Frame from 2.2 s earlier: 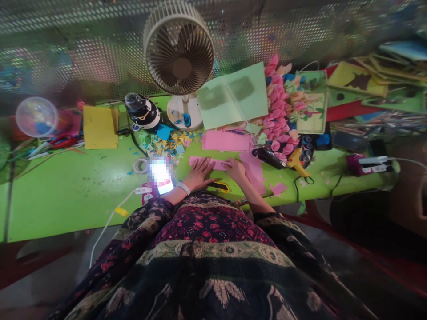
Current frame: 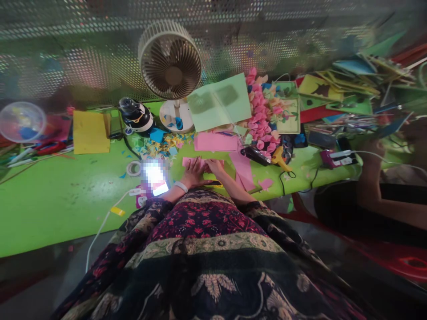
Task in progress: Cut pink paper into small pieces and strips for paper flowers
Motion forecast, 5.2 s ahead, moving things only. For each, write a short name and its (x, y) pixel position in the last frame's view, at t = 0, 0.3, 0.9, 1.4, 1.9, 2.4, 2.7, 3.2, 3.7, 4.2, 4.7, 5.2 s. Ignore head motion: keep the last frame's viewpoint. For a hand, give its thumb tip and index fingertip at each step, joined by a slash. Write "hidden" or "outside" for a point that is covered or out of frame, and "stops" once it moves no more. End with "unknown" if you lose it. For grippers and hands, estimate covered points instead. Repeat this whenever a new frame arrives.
yellow and black utility knife: (211, 183) (211, 183) (211, 183) (211, 183) (211, 183) (211, 183) (211, 183) (211, 183) (207, 185) (224, 183) (237, 167) (234, 167)
right hand: (203, 161)/(203, 167) (210, 166)/(211, 172) (206, 168)/(215, 173) (225, 166)/(231, 172) (211, 168)/(213, 170) (209, 168)/(213, 169) (208, 168)/(212, 169) (208, 168)/(213, 170) (203, 188)/(203, 181) (225, 187)/(225, 183) (240, 171)/(237, 165) (239, 170)/(235, 165)

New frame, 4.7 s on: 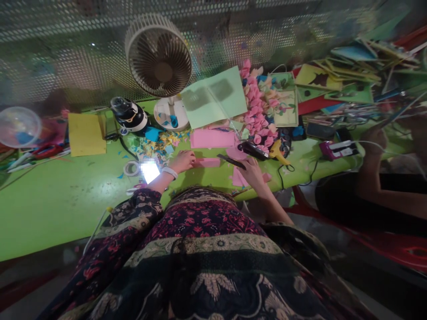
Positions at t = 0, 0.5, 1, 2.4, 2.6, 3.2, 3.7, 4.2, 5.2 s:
folded pink paper strip: (203, 163) (203, 163) (194, 161) (194, 162) (196, 162) (199, 161) (200, 161) stops
yellow and black utility knife: (234, 163) (230, 162) (226, 166) (223, 175) (222, 176) (226, 172) (221, 172) (219, 172) (217, 171)
left hand: (192, 165)/(194, 164) (192, 165)/(195, 163) (209, 177)/(212, 162) (213, 178)/(211, 161) unknown
right hand: (238, 167)/(235, 161) (237, 165)/(233, 161) (230, 169)/(227, 164) (226, 178)/(223, 173) (224, 178)/(220, 173) (231, 176)/(227, 170) (226, 175)/(222, 168) (223, 176)/(219, 169) (222, 174)/(218, 168)

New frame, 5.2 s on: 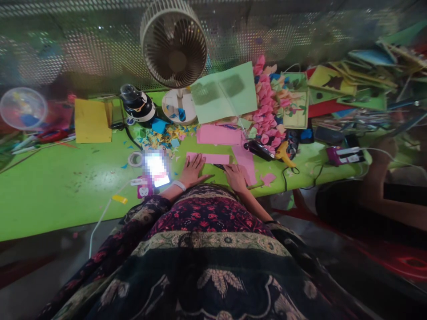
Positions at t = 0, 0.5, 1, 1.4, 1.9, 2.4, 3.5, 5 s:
yellow and black utility knife: (223, 168) (221, 169) (217, 169) (215, 167) (212, 168) (209, 168) (204, 167) (206, 178)
left hand: (208, 175)/(205, 157) (209, 175)/(205, 157) (207, 174)/(203, 156) (199, 172)/(194, 156) (200, 173)/(195, 156) (197, 169)/(194, 157) (191, 156)/(189, 155) (198, 152)/(194, 150)
right hand: (225, 172)/(222, 165) (224, 174)/(220, 167) (221, 174)/(217, 167) (218, 172)/(215, 165) (216, 174)/(212, 167) (214, 173)/(211, 167) (209, 173)/(205, 167) (210, 159)/(215, 165)

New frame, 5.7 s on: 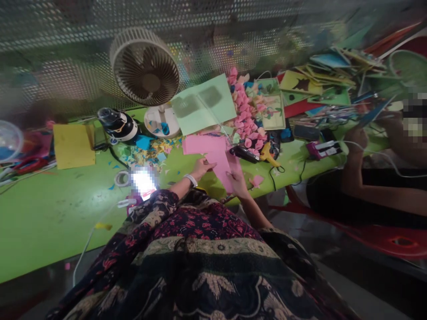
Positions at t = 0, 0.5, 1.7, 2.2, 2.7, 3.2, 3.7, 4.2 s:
folded pink paper strip: (221, 168) (229, 168) (235, 167) (233, 175) stops
black stapler: (246, 154) (246, 154) (247, 153) (235, 159) (239, 162) stops
left hand: (220, 164)/(212, 163) (224, 166)/(219, 167) (229, 166)/(229, 157) (205, 160)/(202, 147) (196, 160)/(194, 146) (198, 173)/(194, 161) (195, 176)/(192, 166) (192, 162)/(191, 157)
right hand: (225, 171)/(228, 178) (234, 170)/(235, 174) (250, 158)/(250, 151) (241, 163)/(238, 156) (210, 156)/(206, 145) (211, 150)/(206, 149) (207, 149)/(205, 149) (197, 161)/(196, 162)

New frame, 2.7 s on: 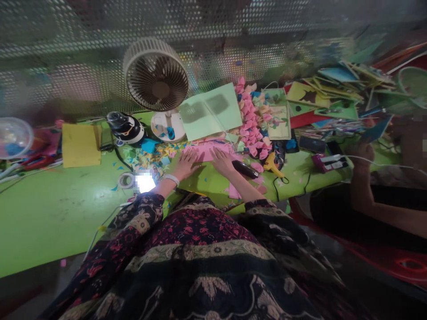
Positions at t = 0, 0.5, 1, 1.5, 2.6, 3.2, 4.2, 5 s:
flat pink paper strip: hidden hidden (208, 148) (204, 152) (193, 168) (194, 170) (196, 167) (199, 166)
left hand: (200, 165)/(198, 151) (200, 179)/(197, 166) (198, 182)/(195, 171) (195, 167)/(194, 162) (187, 165)/(195, 165) (198, 179)/(197, 172) (199, 178)/(198, 177) (197, 173)/(194, 176)
right hand: (214, 161)/(211, 151) (214, 156)/(210, 155) (211, 155)/(209, 154) (200, 166)/(199, 167) (197, 176)/(204, 180) (201, 174)/(204, 176) (200, 174)/(205, 177) (204, 172)/(207, 173)

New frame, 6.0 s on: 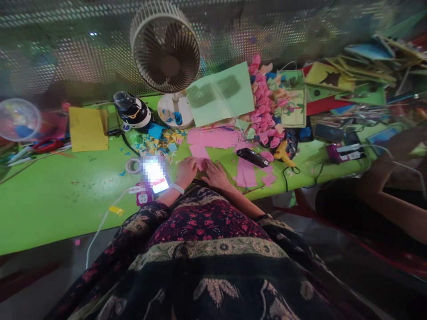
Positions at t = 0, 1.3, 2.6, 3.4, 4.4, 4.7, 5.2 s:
yellow and black utility knife: (203, 182) (203, 182) (226, 170) (225, 168) (223, 169) (222, 171) (218, 171)
left hand: (199, 165)/(199, 159) (208, 187)/(207, 167) (202, 185)/(203, 167) (200, 176)/(203, 167) (198, 166)/(204, 161) stops
right hand: (202, 177)/(202, 164) (205, 182)/(207, 170) (235, 174)/(232, 168) (233, 171)/(229, 165) (231, 172)/(227, 167) (230, 173)/(225, 168) (226, 174)/(220, 169)

